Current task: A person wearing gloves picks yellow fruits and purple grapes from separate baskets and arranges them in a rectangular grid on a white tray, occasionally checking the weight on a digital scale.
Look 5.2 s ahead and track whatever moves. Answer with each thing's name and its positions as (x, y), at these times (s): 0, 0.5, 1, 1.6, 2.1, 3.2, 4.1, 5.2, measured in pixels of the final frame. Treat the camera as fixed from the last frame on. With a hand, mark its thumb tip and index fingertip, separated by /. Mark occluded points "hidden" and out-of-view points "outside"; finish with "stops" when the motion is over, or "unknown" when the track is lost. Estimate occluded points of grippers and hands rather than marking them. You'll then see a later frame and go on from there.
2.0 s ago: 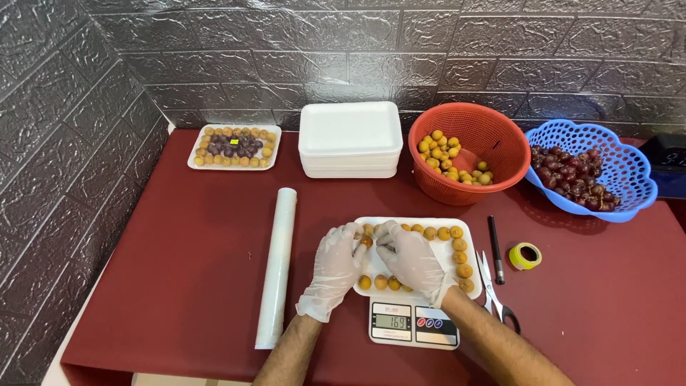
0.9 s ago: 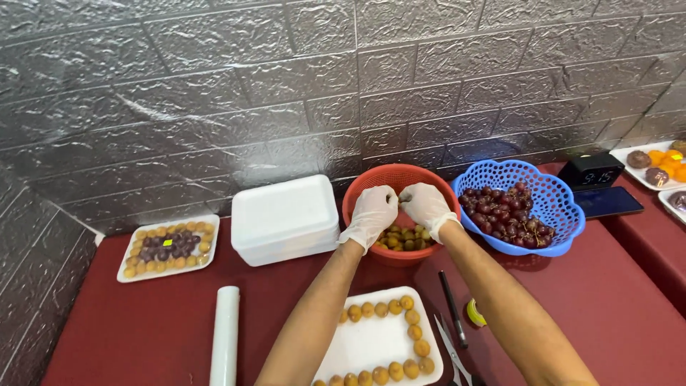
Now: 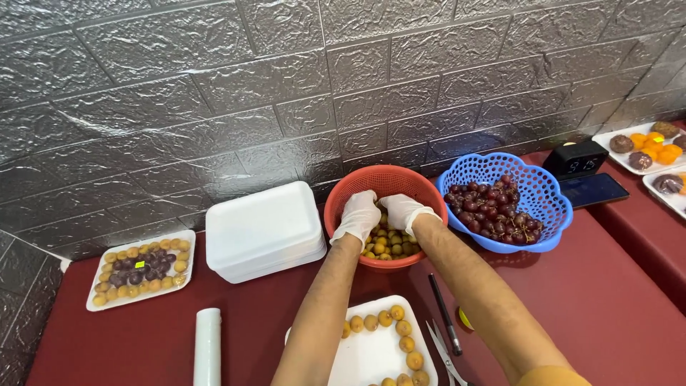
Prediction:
small round yellow fruit: hidden hidden hidden hidden hidden (375, 193) (370, 233) (313, 363)
left hand: (369, 207)/(378, 202) (368, 207)/(369, 195) (370, 206)/(370, 197) (376, 208)/(372, 203) (374, 213)/(374, 207) (372, 199)/(373, 192) (371, 239)/(373, 223) (319, 365)/(316, 349)
right hand: (394, 222)/(380, 210) (392, 218)/(382, 212) (394, 222)/(381, 202) (388, 217)/(379, 205) (388, 214)/(381, 210) (380, 203)/(375, 188) (372, 245)/(370, 224) (319, 376)/(307, 357)

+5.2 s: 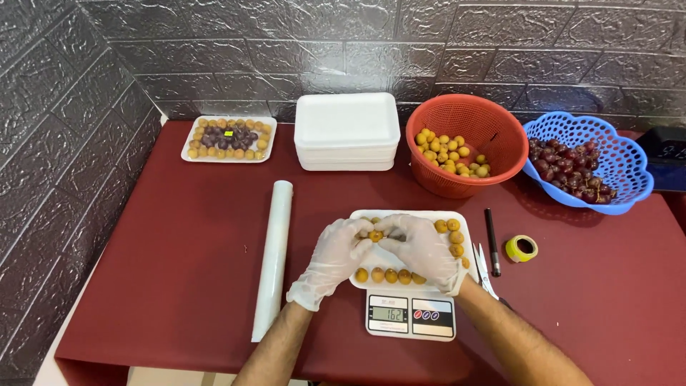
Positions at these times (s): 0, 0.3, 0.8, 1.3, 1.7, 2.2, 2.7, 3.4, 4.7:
small round yellow fruit: (375, 235) (367, 245) stops
left hand: (373, 245)/(374, 232) (362, 255)/(363, 242) (359, 257)/(360, 248) (357, 257)/(357, 249) (357, 256)/(357, 247) (357, 254)/(356, 246) (356, 251)/(354, 245) (432, 172)/(427, 172) (462, 150)/(460, 154)
right hand: (379, 245)/(372, 228) (373, 254)/(366, 239) (372, 258)/(374, 243) (371, 257)/(374, 243) (371, 255)/(373, 242) (372, 254)/(374, 242) (373, 256)/(375, 243) (458, 169)/(459, 163) (476, 153)/(468, 149)

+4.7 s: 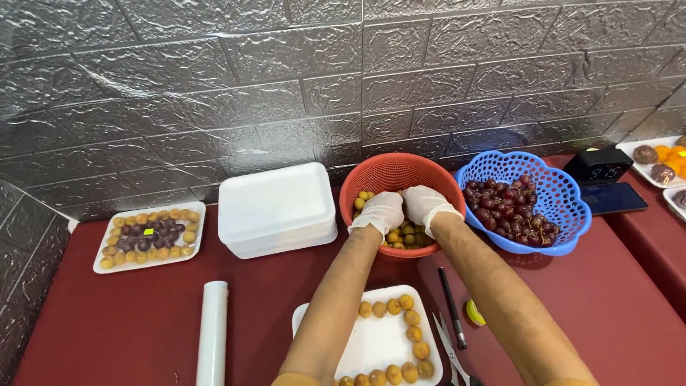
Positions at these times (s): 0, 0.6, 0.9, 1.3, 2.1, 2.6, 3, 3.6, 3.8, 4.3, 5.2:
small round yellow fruit: hidden (401, 194) (397, 191) (396, 190) (394, 185) (393, 190) (374, 232) (334, 330) (319, 350) (313, 362) (309, 364)
left hand: (396, 210)/(397, 211) (391, 203)/(392, 206) (390, 197)/(393, 195) (393, 194)/(393, 188) (391, 190)/(395, 181) (392, 195)/(393, 184) (373, 239)/(373, 225) (338, 341)/(336, 318) (322, 360)/(319, 339) (312, 368)/(310, 354) (308, 369)/(304, 357)
right hand: (410, 211)/(403, 206) (405, 201)/(397, 190) (400, 198)/(395, 185) (399, 197)/(394, 182) (398, 195)/(395, 177) (394, 202)/(394, 180) (378, 248)/(375, 222) (340, 345)/(331, 321) (326, 367)/(313, 345) (319, 376)/(305, 352) (314, 375)/(306, 351)

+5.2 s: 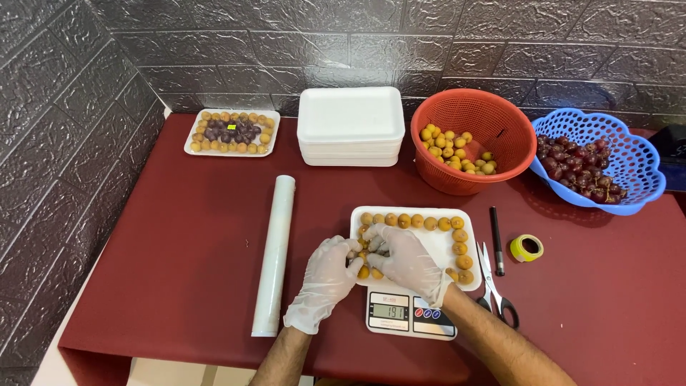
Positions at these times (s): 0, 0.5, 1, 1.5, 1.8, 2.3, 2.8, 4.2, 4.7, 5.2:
small bunch of purple grapes: hidden hidden hidden hidden hidden hidden hidden (563, 169) (481, 204) (436, 225)
left hand: (359, 263)/(357, 253) (357, 257)/(356, 253) (404, 233)/(403, 230) (503, 199)/(496, 198) (556, 163)/(550, 164) (555, 148)/(559, 148) (547, 147)/(554, 147) (556, 172)/(567, 162) (478, 212)/(482, 202) (436, 233)/(441, 219)
right hand: (370, 261)/(365, 243) (375, 255)/(369, 241) (407, 231)/(398, 222) (516, 195)/(509, 185) (606, 164)/(604, 153) (560, 170)/(559, 164) (552, 170)/(554, 169) (577, 167)/(574, 162) (496, 207)/(487, 198) (447, 227)/(443, 223)

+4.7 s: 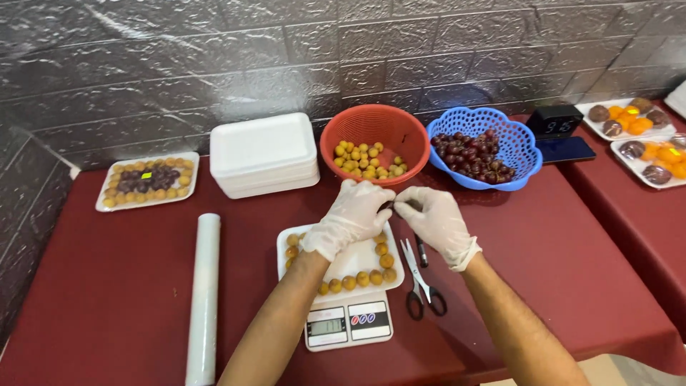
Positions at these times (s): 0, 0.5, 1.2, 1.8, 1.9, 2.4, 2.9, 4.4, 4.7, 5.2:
small bunch of purple grapes: (390, 205) (357, 232) (355, 237) (355, 240) (356, 240) (356, 240) (359, 240) hidden (364, 246) (364, 246)
left hand: (390, 213)/(393, 203) (359, 240)/(362, 226) (357, 246)/(359, 233) (355, 249)/(352, 239) (356, 248)/(351, 238) (357, 249)/(350, 239) (357, 251)/(349, 240) (453, 140)/(460, 141) (441, 139)/(449, 136) (438, 141)/(439, 145)
right hand: (399, 205)/(392, 199) (363, 233)/(360, 229) (362, 238)/(359, 235) (362, 240)/(358, 237) (361, 242)/(357, 238) (360, 241)/(357, 237) (361, 240)/(356, 233) (478, 153)/(475, 147) (452, 149)/(450, 145) (446, 153)/(446, 155)

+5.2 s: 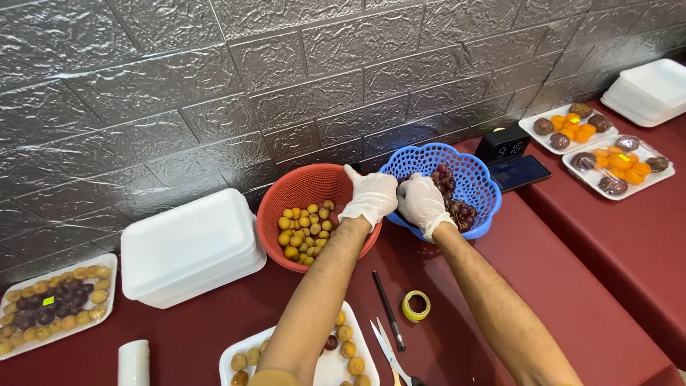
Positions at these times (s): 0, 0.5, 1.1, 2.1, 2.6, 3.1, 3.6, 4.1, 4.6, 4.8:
small bunch of purple grapes: hidden (400, 186) (389, 237) (316, 364) (317, 366) (323, 369) (326, 366) (328, 373) stops
left hand: (386, 192)/(390, 194) (386, 191)/(396, 189) (380, 244)/(386, 232) (315, 375)/(311, 363) (314, 377)/(310, 366) (316, 378)/(314, 371) (319, 379)/(316, 368) (313, 380)/(309, 373) (343, 322)/(342, 316) (383, 278)/(381, 275)
right hand: (399, 199)/(399, 201) (404, 196)/(405, 199) (398, 245)/(397, 239) (326, 369)/(332, 365) (326, 372)/(331, 368) (329, 376)/(331, 372) (338, 378)/(340, 368) (334, 376)/(338, 363) (366, 325)/(363, 315) (399, 290)/(394, 278)

